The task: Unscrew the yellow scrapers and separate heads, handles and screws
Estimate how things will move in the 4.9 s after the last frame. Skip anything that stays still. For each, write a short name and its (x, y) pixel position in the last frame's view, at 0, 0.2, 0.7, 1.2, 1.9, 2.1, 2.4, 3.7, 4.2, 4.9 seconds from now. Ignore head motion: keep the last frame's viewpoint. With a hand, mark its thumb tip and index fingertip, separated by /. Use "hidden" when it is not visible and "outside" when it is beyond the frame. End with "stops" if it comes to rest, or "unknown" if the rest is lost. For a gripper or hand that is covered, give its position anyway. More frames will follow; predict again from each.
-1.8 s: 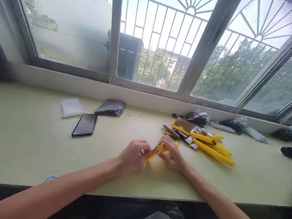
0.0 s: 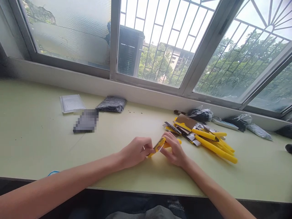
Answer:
tiny metal nut: (134, 112) (134, 112) (134, 112) (134, 112) (134, 112) (134, 112) (134, 112) (132, 112) (138, 118) (135, 149)
left hand: (154, 151)/(150, 153) (154, 151)/(150, 153) (155, 145)/(154, 149) (156, 144)/(150, 146) (157, 142)/(153, 143) (156, 141)/(150, 141) (145, 138)/(143, 135) (126, 149)/(127, 151) (126, 150)/(128, 151) (128, 150)/(131, 150)
right hand: (158, 147)/(164, 148) (158, 147)/(164, 148) (157, 141)/(161, 146) (157, 140)/(160, 146) (154, 140)/(156, 143) (163, 133)/(162, 130) (173, 124)/(168, 122) (140, 113)/(139, 114) (157, 121)/(154, 120) (159, 153)/(154, 152)

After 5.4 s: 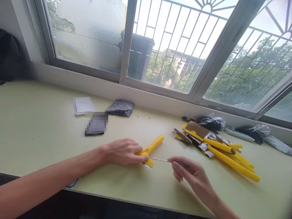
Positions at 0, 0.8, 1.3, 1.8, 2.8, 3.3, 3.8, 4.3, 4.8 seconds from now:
tiny dark screw: (150, 117) (149, 118) (152, 117) (146, 129) (144, 135) (144, 135) (143, 135) hidden hidden
left hand: (140, 157)/(146, 159) (136, 149)/(141, 152) (139, 136)/(137, 133) (145, 139)/(142, 139) stops
right hand: (175, 164)/(168, 161) (155, 118)/(153, 118) (161, 120)/(159, 120) (168, 134)/(162, 133) (165, 138)/(159, 139) (163, 141)/(157, 140) (159, 150)/(150, 142) (155, 155)/(145, 144) (164, 143)/(159, 140)

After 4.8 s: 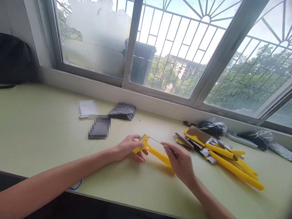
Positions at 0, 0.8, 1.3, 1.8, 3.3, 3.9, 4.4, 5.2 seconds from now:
left hand: (148, 145)/(146, 143) (148, 145)/(146, 144) (148, 145)/(146, 143) (149, 145)/(147, 144) (150, 146)/(146, 144) (150, 146)/(146, 143) (147, 145)/(144, 142) (156, 144)/(154, 143)
right hand: (166, 147)/(161, 145) (163, 150)/(158, 147) (162, 152)/(156, 147) (161, 154)/(154, 150) (162, 155)/(154, 153) (153, 136)/(161, 147) (142, 124)/(147, 132) (169, 118)/(162, 121)

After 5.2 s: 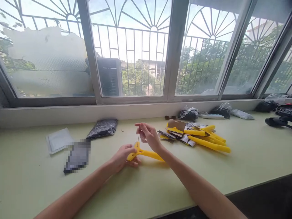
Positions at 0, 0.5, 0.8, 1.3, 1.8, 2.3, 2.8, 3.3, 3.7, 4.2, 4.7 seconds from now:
right hand: (140, 124)/(137, 128) (138, 128)/(135, 131) (137, 131)/(135, 134) (135, 135)/(135, 137) (137, 136)/(137, 139) (137, 137)/(143, 138) (137, 136)/(142, 136) (137, 137)/(138, 134) (138, 136)/(137, 134) (137, 138)/(136, 139) (135, 140)/(140, 140)

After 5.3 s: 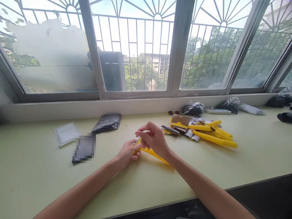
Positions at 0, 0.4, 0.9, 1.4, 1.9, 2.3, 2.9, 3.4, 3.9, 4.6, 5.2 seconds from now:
left hand: (145, 146)/(141, 145) (146, 144)/(141, 145) (146, 144)/(140, 146) (145, 145)/(141, 145) (146, 146)/(141, 145) (143, 144)/(140, 145) (142, 143)/(140, 145) (142, 148)/(141, 149) (141, 149)/(141, 149) (142, 152)/(139, 152) (146, 160)/(148, 156)
right hand: (138, 132)/(142, 133) (141, 129)/(139, 130) (136, 129)/(138, 132) (138, 127)/(140, 132) (137, 128)/(138, 131) (140, 130)/(137, 130) (133, 125)/(133, 128) (121, 113)/(124, 117) (122, 117)/(124, 120) (155, 109)/(155, 110) (164, 140)/(161, 141)

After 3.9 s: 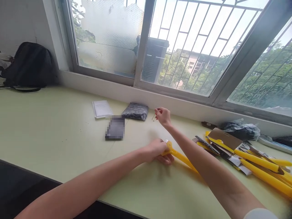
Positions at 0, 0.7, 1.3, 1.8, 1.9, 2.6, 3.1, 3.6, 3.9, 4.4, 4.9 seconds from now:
left hand: (172, 152)/(172, 151) (176, 157)/(172, 155) (178, 167)/(180, 163) (176, 168)/(178, 166) (177, 169)/(177, 168) (177, 169)/(174, 172) (177, 163)/(171, 163) (179, 158)/(172, 153) (178, 157)/(173, 154) stops
right hand: (154, 109)/(154, 112) (214, 114)/(208, 115) (220, 158)/(210, 156) (222, 160)/(212, 158) (224, 161)/(214, 159) (160, 115)/(159, 117) (166, 110)/(164, 113) (167, 110)/(166, 112) (165, 111)/(166, 114) (166, 111)/(167, 114) (169, 109)/(169, 113)

